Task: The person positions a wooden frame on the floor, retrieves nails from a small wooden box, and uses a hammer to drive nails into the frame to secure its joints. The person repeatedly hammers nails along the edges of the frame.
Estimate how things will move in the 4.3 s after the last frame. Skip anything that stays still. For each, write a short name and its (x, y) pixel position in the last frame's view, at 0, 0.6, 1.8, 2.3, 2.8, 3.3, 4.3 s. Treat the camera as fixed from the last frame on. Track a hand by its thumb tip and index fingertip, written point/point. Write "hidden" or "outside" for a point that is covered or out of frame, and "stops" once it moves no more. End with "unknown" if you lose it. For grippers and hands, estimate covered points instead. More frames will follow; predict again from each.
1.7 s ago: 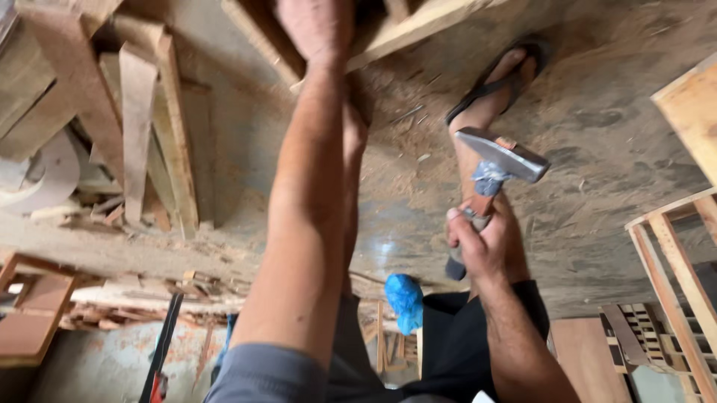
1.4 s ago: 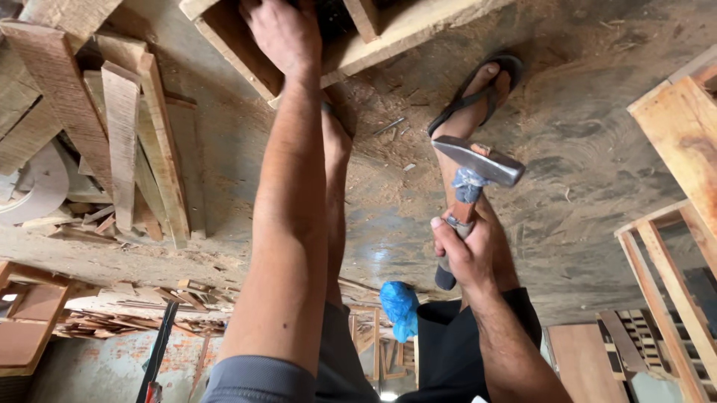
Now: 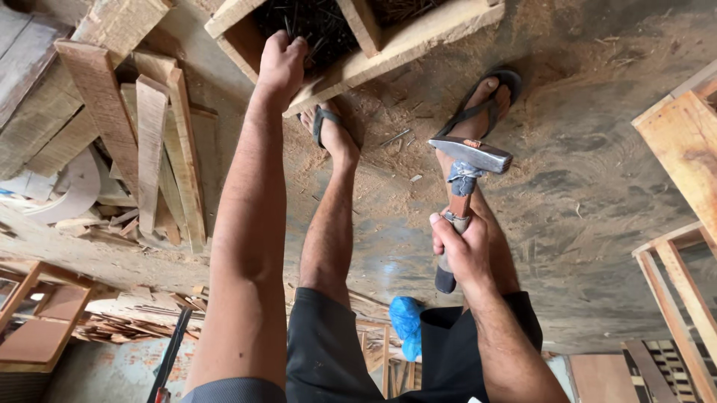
hammer with taped wooden handle: (460, 199) (459, 198) outside outside outside outside outside
bunch of nails: (290, 31) (291, 37) outside outside outside outside outside
left hand: (303, 33)/(306, 37) (294, 30)/(302, 24) outside outside outside outside outside
right hand: (434, 216)/(438, 224) (427, 204)/(432, 215) outside outside outside outside outside

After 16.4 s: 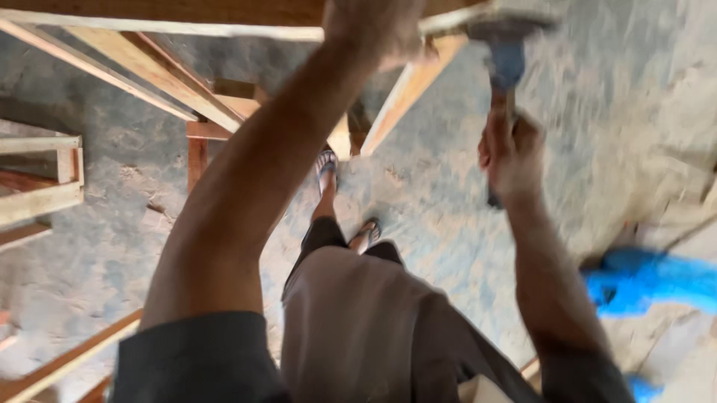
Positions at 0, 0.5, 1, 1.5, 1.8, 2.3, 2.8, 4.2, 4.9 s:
hammer with taped wooden handle: (503, 103) (477, 108) (462, 179) (383, 233) (377, 239) (393, 237) (365, 247) (395, 208) (348, 254)
wooden frame with curved panel: hidden hidden (200, 85) (221, 142) (199, 182) (173, 181) (178, 185) (185, 202) (199, 198)
right hand: (506, 118)/(502, 149) (490, 125)/(474, 150) (448, 192)/(447, 195) (380, 243)/(391, 240) (375, 256)/(388, 250) (387, 252)/(403, 250) (361, 254)/(385, 249) (378, 219)/(399, 233) (341, 261)/(361, 243)

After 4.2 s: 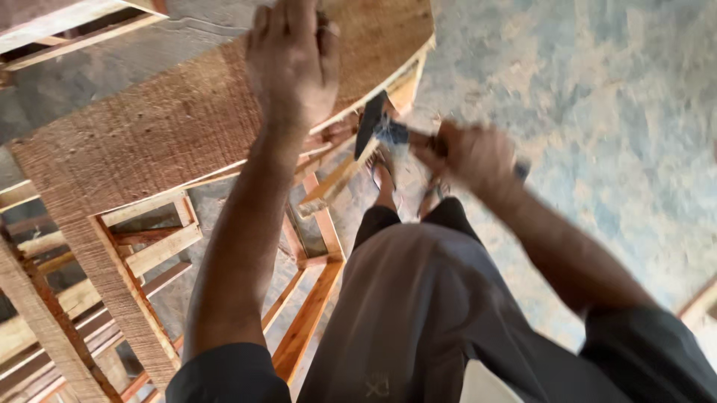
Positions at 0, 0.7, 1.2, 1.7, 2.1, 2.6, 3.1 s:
hammer with taped wooden handle: (423, 140) (395, 204) (393, 192) (387, 192) (411, 146) (412, 201) (458, 213)
wooden frame with curved panel: (213, 190) (216, 181) (200, 182) (216, 185) (210, 189) stops
left hand: (327, 23)/(315, 11) (289, 38)/(285, 19) (280, 39)/(280, 23) (299, 37)/(298, 14) (292, 36)/(293, 16) (280, 34)/(278, 19) (255, 36)/(267, 44)
right hand: (408, 156)/(440, 165) (387, 212)/(406, 190) (385, 204)/(409, 194) (387, 187)/(408, 155) (390, 171)/(420, 168) (411, 209)/(434, 206) (457, 227)/(474, 215)

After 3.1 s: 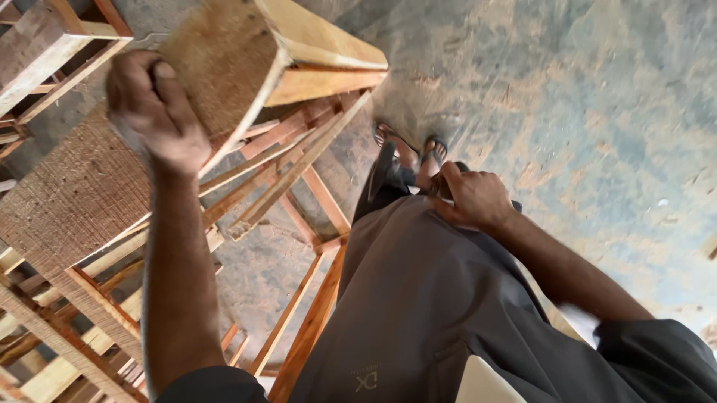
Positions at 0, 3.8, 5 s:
hammer with taped wooden handle: (431, 185) (565, 72) (580, 58)
bunch of nails: hidden (199, 26) (237, 47)
wooden frame with curved panel: (151, 224) (186, 213) (178, 209)
left hand: (152, 63)/(168, 67) outside/(202, 19) (254, 15)/(251, 24)
right hand: (431, 200)/(448, 184) (559, 77)/(576, 99) (584, 83)/(577, 81)

